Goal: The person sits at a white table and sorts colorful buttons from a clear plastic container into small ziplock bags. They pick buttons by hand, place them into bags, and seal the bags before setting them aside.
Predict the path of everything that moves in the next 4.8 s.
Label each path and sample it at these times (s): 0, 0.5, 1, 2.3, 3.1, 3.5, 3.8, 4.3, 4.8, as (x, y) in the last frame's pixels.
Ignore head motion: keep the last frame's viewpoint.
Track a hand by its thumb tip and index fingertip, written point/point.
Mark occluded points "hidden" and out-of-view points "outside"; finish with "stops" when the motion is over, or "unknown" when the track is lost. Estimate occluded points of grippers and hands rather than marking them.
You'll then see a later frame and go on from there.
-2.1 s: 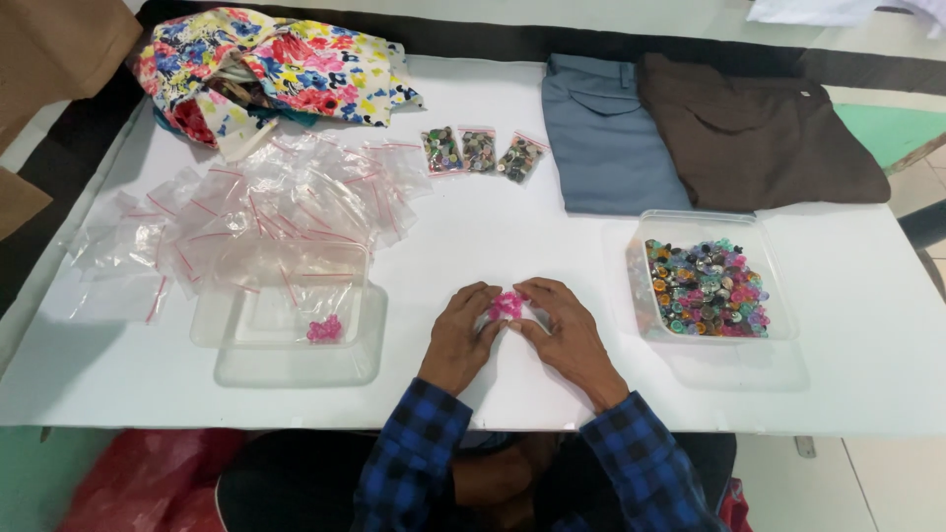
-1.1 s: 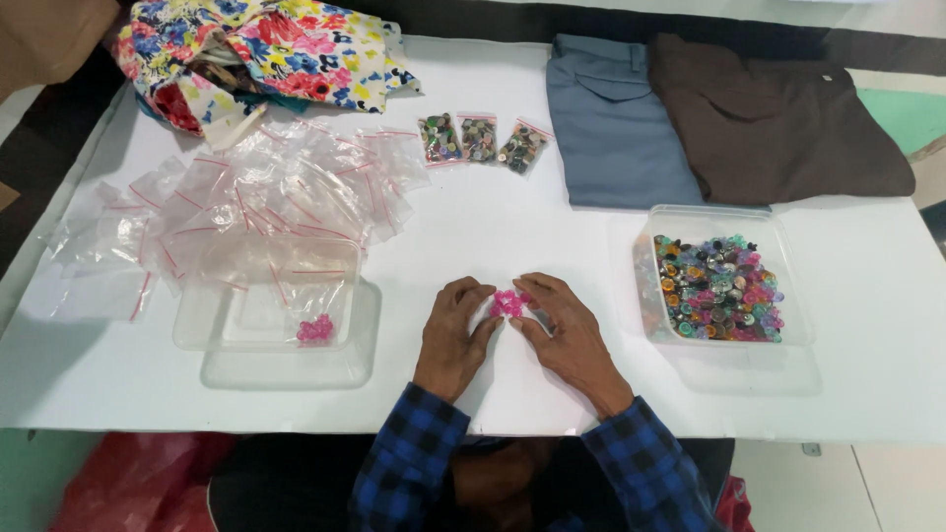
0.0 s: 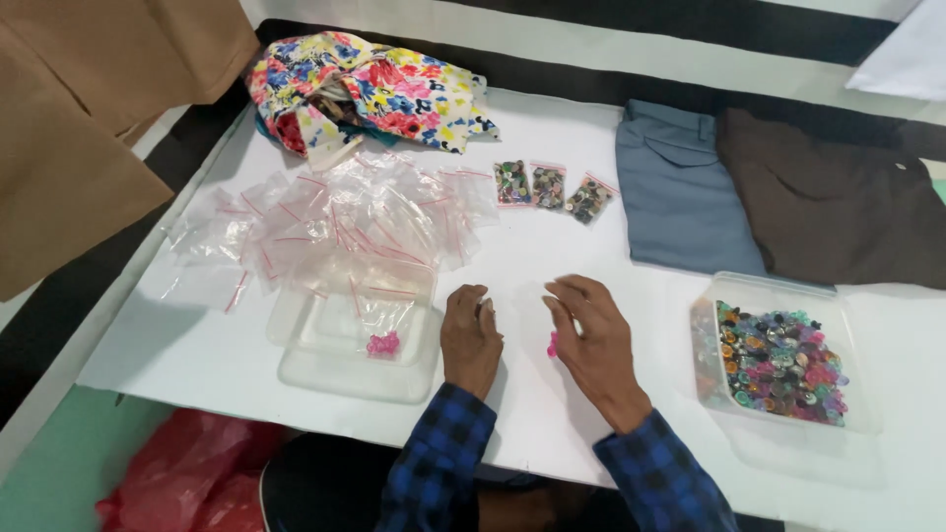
small clear ziplock bag: hidden (439, 228) (494, 242) (580, 292) (573, 299) (576, 313) (584, 322) (571, 339) (568, 330)
left hand: (482, 302)/(485, 292) (472, 304)/(475, 290) (484, 306)/(481, 294) (579, 305)/(567, 301) (549, 302)/(558, 294) (560, 308)/(563, 279) (562, 341)/(574, 331) (567, 347)/(560, 333) (561, 335)/(560, 322)
right hand: (550, 300)/(549, 283) (461, 248)/(450, 242) (521, 224)/(517, 216) (605, 310)/(615, 293) (597, 329)/(584, 324) (595, 336)/(584, 322) (611, 337)/(602, 335) (595, 354)/(594, 349) (589, 341)/(592, 328)

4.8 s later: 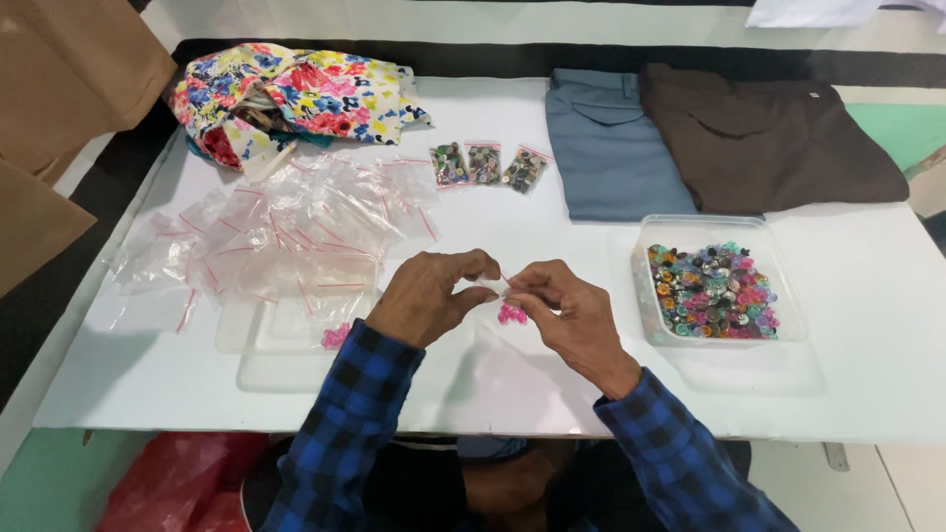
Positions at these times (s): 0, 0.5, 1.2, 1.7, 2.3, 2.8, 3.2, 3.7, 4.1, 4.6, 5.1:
small clear ziplock bag: (495, 287) (471, 284) (476, 287) (472, 291) (469, 285) (467, 291) (461, 295) stops
bunch of pink buttons: (513, 313) (513, 313) (513, 311) (500, 310) (507, 309) (502, 310) (502, 310) (502, 310) (501, 311) (447, 314) (445, 316)
left hand: (490, 293)/(487, 281) (463, 283)/(461, 281) (472, 283)/(472, 281) (472, 284)/(471, 283) (462, 284)/(462, 284) stops
right hand: (516, 294)/(516, 281) (540, 304)/(537, 288) (537, 306)/(530, 299) (490, 281)/(480, 271) (513, 319)/(507, 300) (538, 310)/(527, 299) (495, 281)/(479, 269) (497, 282)/(492, 267) (512, 313)/(502, 305) (529, 302)/(520, 302) (488, 278)/(472, 262)

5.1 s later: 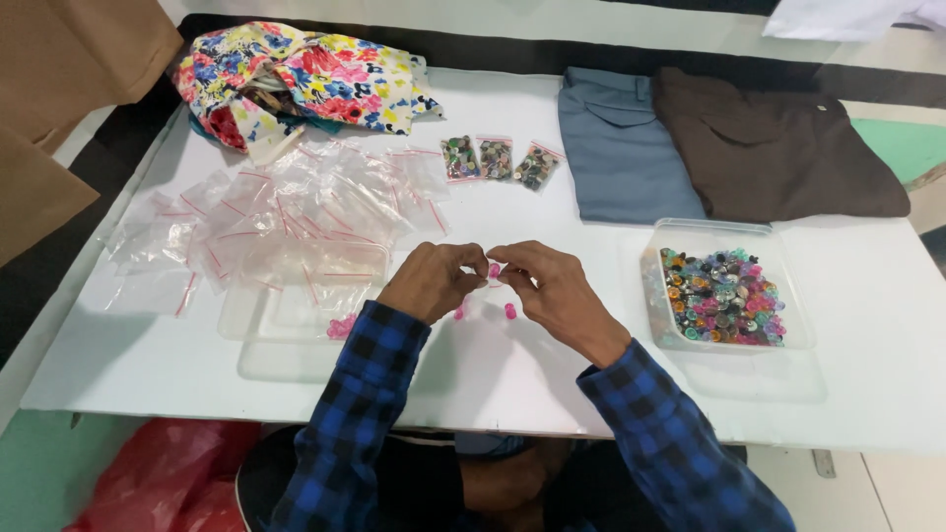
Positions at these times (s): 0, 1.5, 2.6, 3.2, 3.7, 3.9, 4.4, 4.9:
small clear ziplock bag: (475, 293) (484, 288) (495, 295) (497, 296) (497, 300) (497, 301) (418, 303) (305, 308)
bunch of pink buttons: (460, 310) (472, 305) (493, 311) (495, 312) (493, 316) (494, 318) (423, 330) hidden
left hand: (476, 280)/(476, 278) (474, 279)/(478, 275) (498, 265)/(483, 244) (502, 269)/(484, 243) (503, 276)/(489, 252) (500, 272)/(488, 254) (411, 291)/(396, 263) (305, 319)/(306, 312)
right hand: (506, 273)/(492, 257) (502, 280)/(512, 247) (505, 266)/(503, 261) (509, 264)/(505, 263) (506, 268)/(508, 265) (509, 270)/(511, 267) (432, 259)/(437, 258) (311, 290)/(298, 253)

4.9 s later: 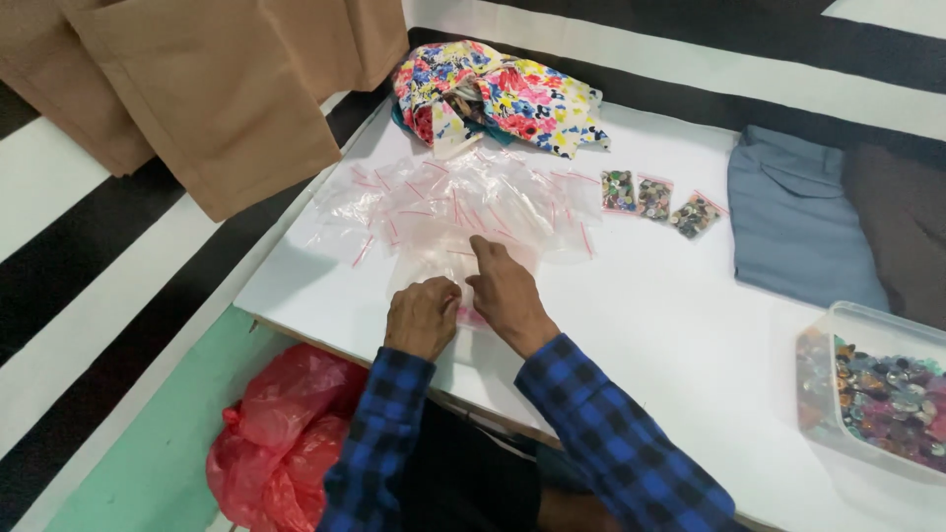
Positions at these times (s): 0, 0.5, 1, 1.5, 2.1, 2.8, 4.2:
left hand: (456, 302)/(458, 296) (460, 301)/(452, 292) (457, 301)/(457, 287) (464, 298)/(463, 276) (630, 323)/(640, 315) (867, 392)/(879, 390) (869, 394)/(885, 381)
right hand: (475, 278)/(473, 244) (484, 283)/(471, 279) (489, 291)/(477, 283) (490, 292)/(478, 283) (671, 325)/(661, 320) outside (943, 441)/outside

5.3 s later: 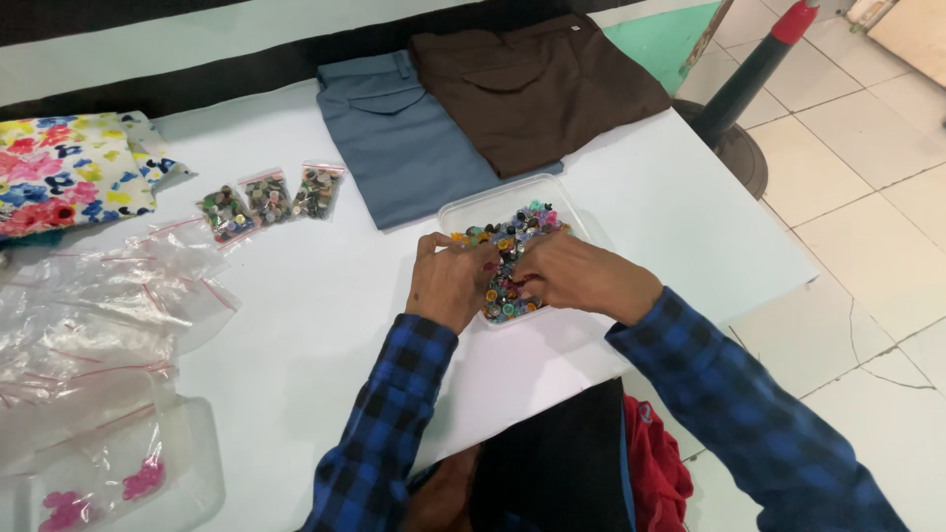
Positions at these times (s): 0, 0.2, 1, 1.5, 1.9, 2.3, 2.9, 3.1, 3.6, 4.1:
small bunch of pink buttons: hidden hidden (504, 258) (417, 284) (321, 341) stops
left hand: (486, 272)/(491, 267) (489, 272)/(492, 263) (496, 266)/(502, 251) (420, 285)/(417, 275) (323, 342)/(324, 334) (327, 346)/(320, 325) (327, 346)/(317, 327) (324, 346)/(317, 325) (325, 353)/(311, 328) (320, 348)/(316, 333)
right hand: (517, 289)/(524, 292) (515, 289)/(529, 290) (512, 255)/(499, 249) (424, 295)/(414, 272) (331, 341)/(322, 333) (323, 354)/(314, 330) (331, 356)/(323, 316) (332, 355)/(322, 317) (332, 355)/(319, 317) (327, 351)/(311, 323)

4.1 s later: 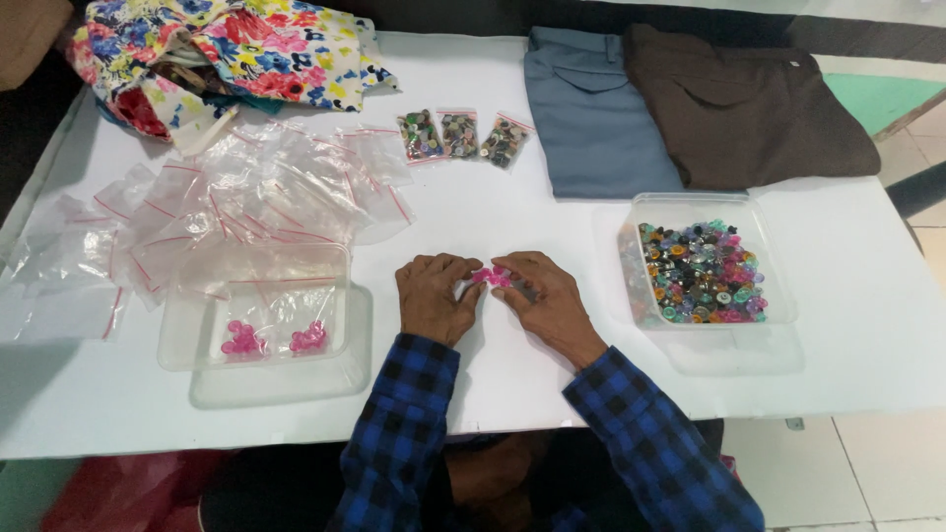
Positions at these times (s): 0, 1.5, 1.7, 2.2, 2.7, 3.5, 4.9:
left hand: (480, 283)/(482, 268) (675, 279)/(698, 264) (666, 278)/(677, 271) (649, 284)/(680, 242) (678, 263)/(683, 250) (668, 254)/(672, 252) (675, 266)/(679, 255)
right hand: (495, 288)/(493, 257) (727, 273)/(710, 279) (758, 267)/(724, 275) (706, 269)/(697, 272) (707, 257)/(704, 254) (730, 248)/(718, 249) (708, 259)/(682, 238)

